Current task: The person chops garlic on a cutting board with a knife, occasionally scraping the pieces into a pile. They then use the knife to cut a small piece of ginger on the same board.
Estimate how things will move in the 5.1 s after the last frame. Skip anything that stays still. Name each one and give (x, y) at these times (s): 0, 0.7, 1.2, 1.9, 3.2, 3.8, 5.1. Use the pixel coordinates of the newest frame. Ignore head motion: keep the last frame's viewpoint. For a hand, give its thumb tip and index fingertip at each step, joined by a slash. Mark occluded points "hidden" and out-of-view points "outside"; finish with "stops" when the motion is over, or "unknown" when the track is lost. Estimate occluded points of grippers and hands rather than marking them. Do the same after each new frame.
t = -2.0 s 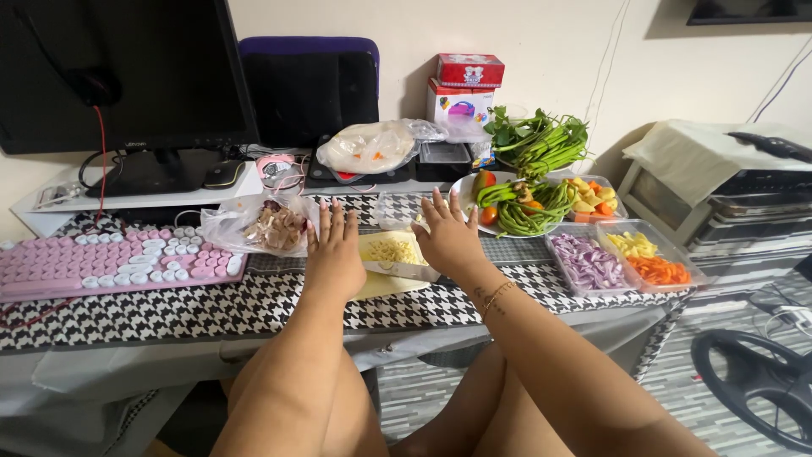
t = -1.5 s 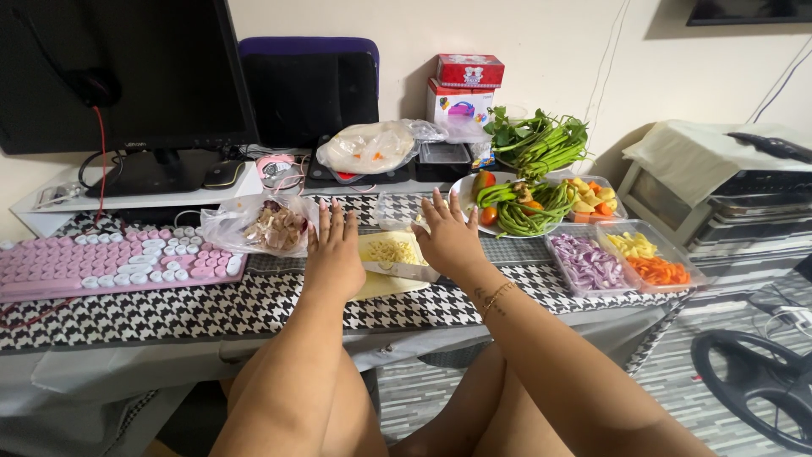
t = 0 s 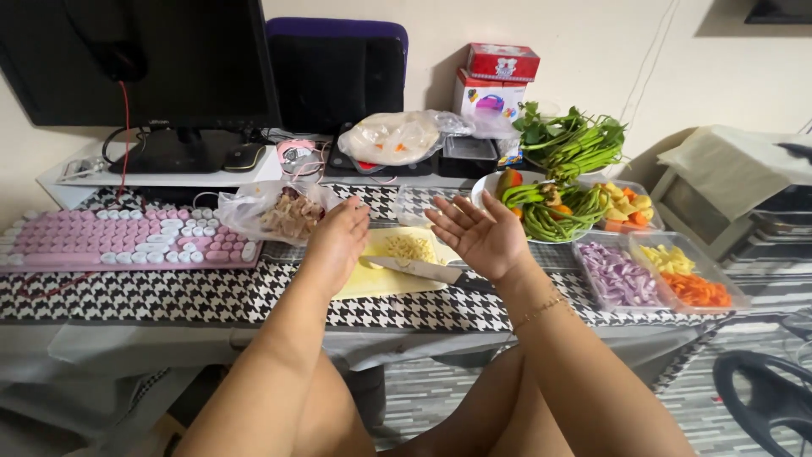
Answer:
kitchen knife with black handle: (425, 270) (428, 269) (430, 258) (437, 252) (415, 278) (405, 275) (394, 283)
peeled garlic clove: hidden hidden hidden (380, 258) (367, 271) (368, 272) (370, 278)
left hand: (350, 205)/(358, 197) (388, 265)/(399, 259) (391, 262)/(391, 258) (373, 270)/(370, 269) (368, 281)/(367, 269) (371, 285)/(367, 274) (366, 285)/(368, 276)
right hand: (487, 193)/(453, 199) (456, 286)/(441, 269) (458, 275)/(448, 255) (460, 274)/(465, 268) (458, 290)/(446, 279) (450, 292)/(428, 271) (435, 305)/(409, 276)

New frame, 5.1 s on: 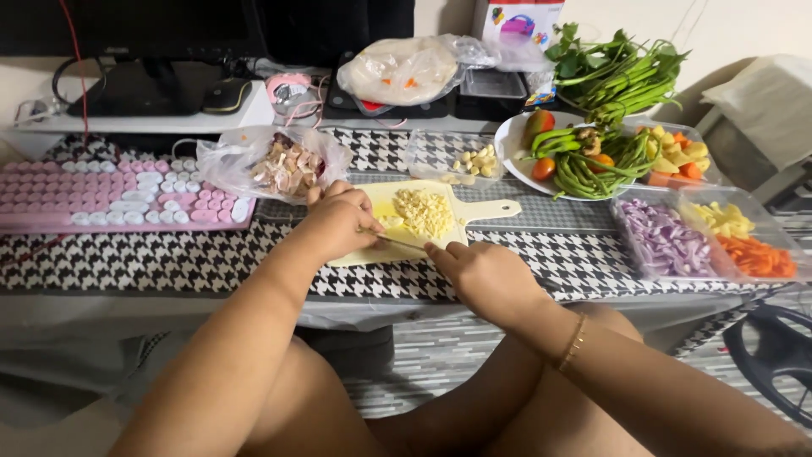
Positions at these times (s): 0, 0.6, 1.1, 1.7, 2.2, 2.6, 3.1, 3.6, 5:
kitchen knife with black handle: (411, 248) (410, 243) (405, 246) (444, 223) (444, 226) (422, 232) (415, 231) (411, 235) (404, 232)
peeled garlic clove: (382, 239) (378, 235) (379, 235) (394, 227) (395, 224) (394, 225) (397, 227) hidden hidden
left hand: (377, 246)/(379, 236) (381, 251)/(377, 234) (376, 246)/(377, 234) (388, 237)/(392, 226) (395, 239)/(393, 226) (385, 230)/(384, 235) (385, 235)/(391, 229) (378, 252)/(384, 248) (378, 249)/(383, 247)
right hand: (460, 276)/(430, 242) (466, 268)/(436, 242) (454, 272)/(426, 245) (481, 243)/(470, 228) (477, 244)/(470, 232) (466, 261)/(447, 241) (455, 266)/(443, 244) (451, 276)/(435, 243) (438, 272)/(426, 236)

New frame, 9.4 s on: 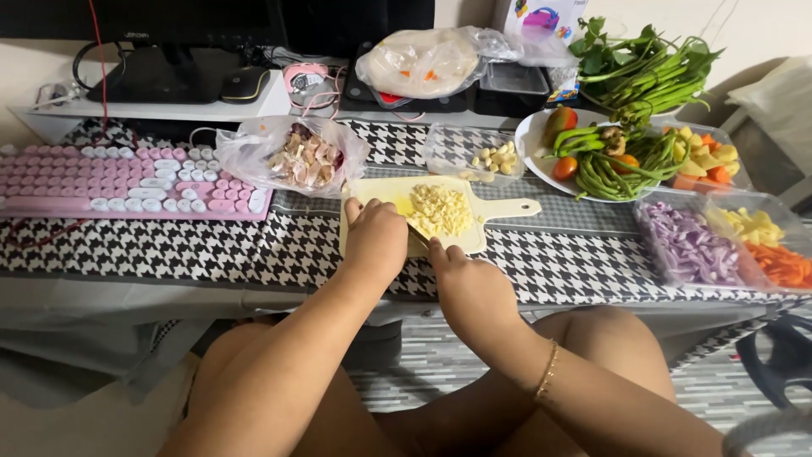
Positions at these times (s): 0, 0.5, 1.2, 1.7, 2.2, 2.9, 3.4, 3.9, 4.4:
left hand: (392, 234)/(397, 239) (393, 238)/(398, 240) (392, 247)/(397, 242) (371, 221)/(381, 224) (387, 226)/(389, 233) (391, 206)/(374, 221) (381, 235)/(380, 236) (373, 227)/(379, 234) (375, 231)/(381, 233)

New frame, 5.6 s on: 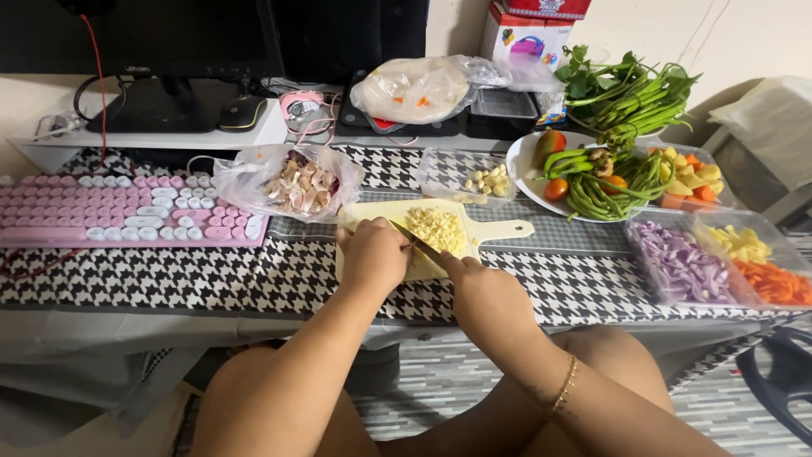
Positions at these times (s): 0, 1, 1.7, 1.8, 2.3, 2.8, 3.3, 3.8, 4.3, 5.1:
kitchen knife with black handle: (425, 249) (414, 255) (411, 258) (416, 255) (422, 252) (471, 245) (488, 271) (469, 249) (483, 220) (493, 227)
left hand: (404, 250)/(406, 249) (388, 247)/(392, 249) (383, 253)/(385, 255) (380, 243)/(385, 242) (362, 232)/(372, 225) (396, 249)/(453, 215) (397, 272)/(397, 270) (409, 261)/(406, 260) (419, 203)/(430, 193) (502, 182)/(500, 181)
right hand: (466, 287)/(446, 255) (456, 295)/(436, 255) (449, 290)/(430, 256) (447, 272)/(425, 255) (461, 276)/(445, 267) (485, 256)/(473, 244) (529, 281)/(520, 264) (504, 260)/(496, 247) (516, 237)/(512, 231) (509, 243)/(504, 226)

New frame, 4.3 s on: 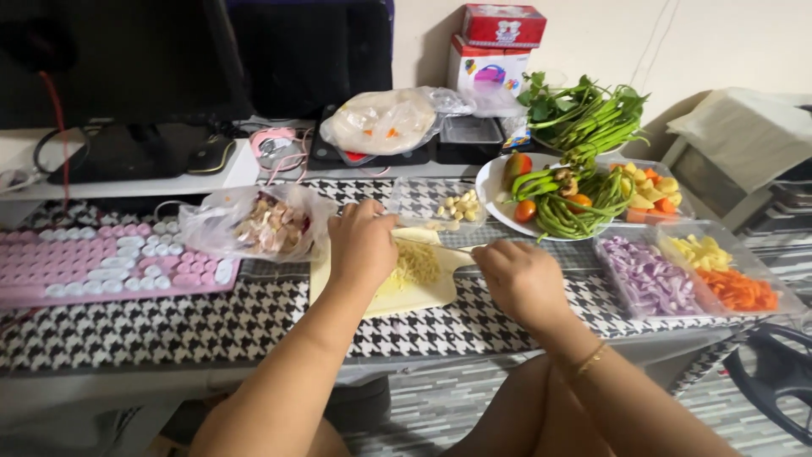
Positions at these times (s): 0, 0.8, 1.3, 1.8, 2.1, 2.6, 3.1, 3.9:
kitchen knife with black handle: (449, 249) (462, 254) (448, 247) (447, 273) (439, 284) (433, 289) (422, 295) (406, 298)
peeled garlic clove: hidden hidden (380, 237) (374, 277) (381, 278) (380, 279) (380, 281) (376, 284)
left hand: (386, 234)/(396, 224) (471, 204)/(470, 204) (384, 247)/(379, 231) (379, 289)/(370, 271) (380, 289)/(380, 269) (383, 292)/(379, 274) (383, 296)/(378, 280) (380, 301)/(377, 287)
right hand: (484, 264)/(479, 258) (479, 269)/(472, 253) (482, 269)/(476, 257) (472, 286)/(486, 281) (473, 292)/(491, 292) (461, 295)/(476, 290) (475, 306)/(469, 302) (454, 315)/(451, 311)

